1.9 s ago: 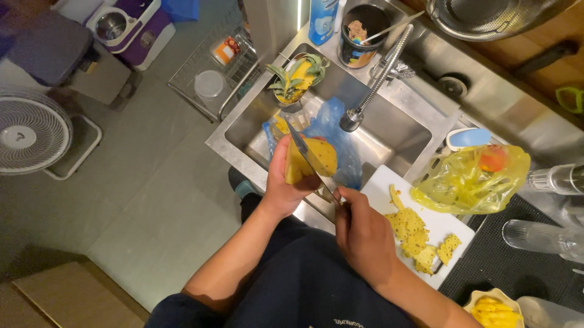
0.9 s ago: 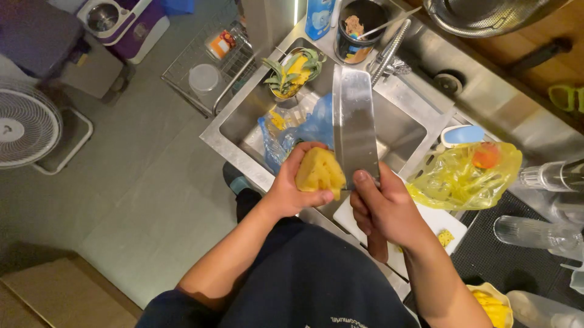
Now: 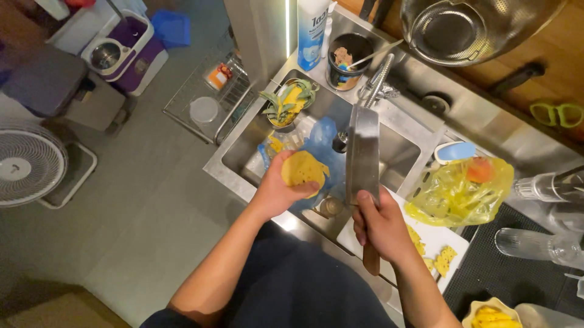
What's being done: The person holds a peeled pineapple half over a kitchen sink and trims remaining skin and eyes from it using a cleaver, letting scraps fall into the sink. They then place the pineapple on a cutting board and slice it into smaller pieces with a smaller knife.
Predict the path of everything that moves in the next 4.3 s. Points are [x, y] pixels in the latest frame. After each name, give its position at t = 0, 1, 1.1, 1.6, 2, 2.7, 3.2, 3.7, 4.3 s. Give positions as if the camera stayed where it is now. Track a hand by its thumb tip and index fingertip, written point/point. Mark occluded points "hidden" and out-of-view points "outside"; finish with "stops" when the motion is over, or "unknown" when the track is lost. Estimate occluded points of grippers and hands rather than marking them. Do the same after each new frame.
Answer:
peeled pineapple half: [303, 172] [287, 139] [285, 138] [286, 123] [271, 118] [264, 117] [263, 119] [263, 118] [274, 120]
cleaver with wooden handle: [363, 159] [315, 147] [319, 149] [328, 140] [297, 93] [269, 132] [298, 111] [309, 108] [327, 123]
left hand: [318, 186]/[298, 154] [284, 152]/[303, 121] [277, 150]/[302, 118] [267, 111]/[300, 120] [245, 106]/[283, 100] [246, 118]/[279, 97] [252, 125]/[285, 106] [250, 113]/[287, 109] [277, 112]/[288, 109]
right hand: [361, 192]/[358, 197] [312, 172]/[307, 178] [314, 171]/[312, 179] [305, 174]/[306, 188] [280, 135]/[290, 138] [263, 161]/[272, 154] [274, 154]/[279, 164] [283, 146]/[283, 159] [315, 154]/[311, 162]

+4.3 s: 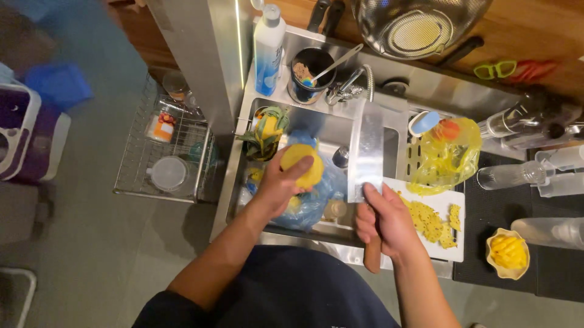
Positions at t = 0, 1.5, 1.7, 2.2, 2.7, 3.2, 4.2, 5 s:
peeled pineapple half: [302, 166] [308, 172] [306, 172] [305, 165] [308, 167] [306, 165] [278, 161] [312, 172]
cleaver with wooden handle: [366, 155] [340, 183] [337, 188] [352, 215] [348, 217] [346, 208] [350, 214] [314, 184]
left hand: [308, 159]/[306, 149] [297, 188]/[314, 149] [295, 190]/[312, 149] [302, 196]/[302, 141] [304, 198]/[305, 144] [311, 194]/[298, 144] [278, 172]/[276, 148] [311, 192]/[308, 151]
right hand: [369, 187]/[366, 194] [345, 224]/[351, 218] [343, 227]/[351, 220] [386, 263]/[379, 236] [384, 265]/[377, 236] [380, 257]/[373, 227] [362, 245]/[364, 229] [345, 226]/[344, 209]

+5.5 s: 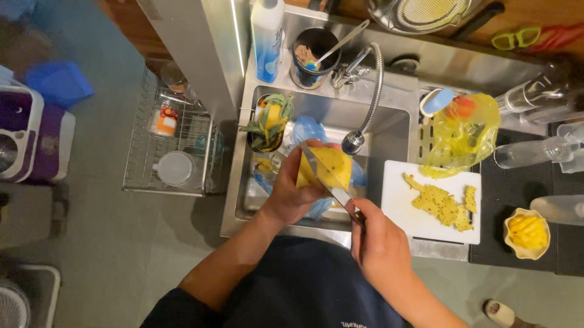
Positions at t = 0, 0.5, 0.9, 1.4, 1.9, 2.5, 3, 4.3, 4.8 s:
peeled pineapple half: [325, 168] [319, 168] [327, 178] [325, 175] [311, 167] [300, 169] [310, 180] [308, 178] [287, 163]
cleaver with wooden handle: [326, 177] [374, 146] [369, 146] [352, 151] [341, 141] [315, 161] [333, 152] [330, 157] [351, 153]
left hand: [328, 190]/[321, 145] [313, 181]/[317, 142] [327, 187]/[332, 155] [330, 182]/[329, 156] [327, 181]/[310, 147] [310, 191]/[300, 148] [319, 207]/[316, 158] [316, 195]/[303, 156] [265, 161]/[289, 142]
right hand: [355, 219]/[357, 202] [381, 203]/[388, 205] [374, 193]/[370, 201] [368, 185]/[363, 195] [350, 185]/[356, 182] [338, 206]/[342, 199] [348, 202]/[355, 205] [348, 195]/[354, 195] [350, 197]/[355, 200]

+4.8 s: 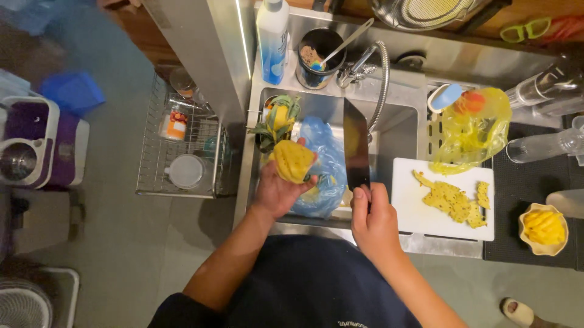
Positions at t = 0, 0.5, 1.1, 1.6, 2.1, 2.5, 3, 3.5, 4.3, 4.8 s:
peeled pineapple half: [293, 160] [297, 160] [299, 155] [305, 161] [309, 161] [312, 166] [319, 163] [321, 164] [318, 165] [314, 163]
cleaver with wooden handle: [357, 148] [353, 116] [293, 164] [309, 163] [315, 162] [332, 153] [367, 145] [364, 137] [345, 132] [348, 140]
left hand: [271, 160]/[295, 140] [270, 154]/[300, 139] [281, 158]/[300, 134] [286, 166]/[304, 136] [296, 174]/[310, 137] [318, 184]/[312, 143] [303, 162]/[324, 141] [309, 160]/[330, 152] [309, 164]/[319, 143] [311, 177]/[309, 139]
right hand: [357, 192]/[363, 195] [357, 167]/[361, 170] [326, 208]/[327, 191] [335, 211]/[337, 194] [336, 209]/[342, 194] [343, 201]/[350, 190] [360, 196]/[357, 198] [361, 181]/[359, 186] [354, 173]/[360, 172] [357, 188]/[361, 182]

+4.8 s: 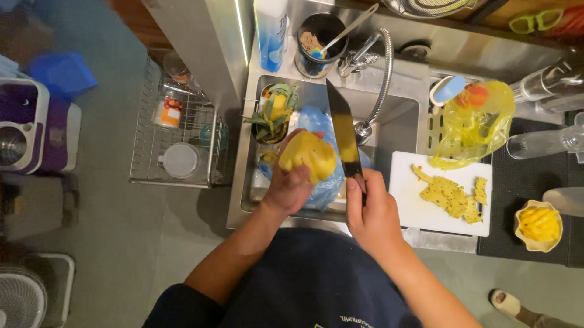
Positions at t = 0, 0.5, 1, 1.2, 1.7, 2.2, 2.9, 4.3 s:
cleaver with wooden handle: [344, 132] [340, 142] [349, 133] [354, 125] [362, 134] [345, 132] [345, 139] [360, 139]
left hand: [304, 171]/[304, 130] [316, 184]/[305, 133] [325, 185]/[312, 136] [326, 188]/[315, 137] [323, 188]/[320, 138] [324, 185]/[316, 138] [316, 181]/[304, 140] [327, 188]/[316, 142]
right hand: [351, 183]/[356, 176] [345, 197]/[348, 187] [345, 194]/[353, 192] [351, 185]/[357, 190] [363, 178]/[357, 182] [357, 172]/[356, 180] [347, 176]/[343, 177] [356, 182]/[353, 187]

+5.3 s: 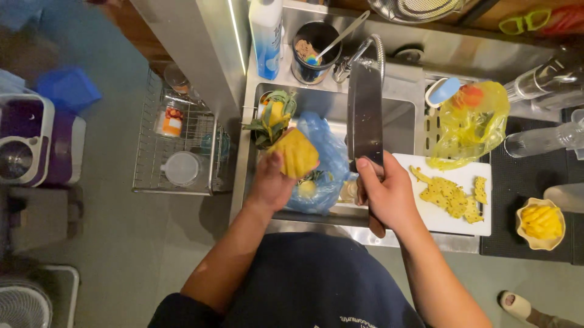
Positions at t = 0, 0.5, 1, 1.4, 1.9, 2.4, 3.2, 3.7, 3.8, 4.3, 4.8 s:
peeled pineapple half: [295, 153] [308, 161] [312, 155] [325, 160] [329, 162] [333, 159] [337, 166] [340, 166] [342, 171] [338, 171] [324, 166]
cleaver with wooden handle: [366, 120] [355, 131] [364, 136] [348, 137] [355, 147] [336, 168] [386, 148] [384, 152] [385, 149] [366, 148] [340, 132]
left hand: [271, 157]/[295, 130] [275, 148]/[318, 142] [283, 142]/[320, 136] [307, 154]/[330, 149] [330, 173]/[320, 132] [337, 176]/[322, 136] [342, 175]/[333, 143] [346, 173]/[339, 143] [350, 182]/[345, 147] [348, 180]/[340, 149] [333, 174]/[314, 141]
right hand: [361, 161]/[361, 165] [352, 179]/[358, 187] [359, 185]/[358, 187] [357, 190]/[358, 176] [373, 196]/[375, 179] [369, 210]/[370, 190] [384, 201]/[390, 203] [388, 196]/[381, 200] [388, 192]/[382, 196] [379, 184]/[376, 195] [356, 172]/[362, 171]

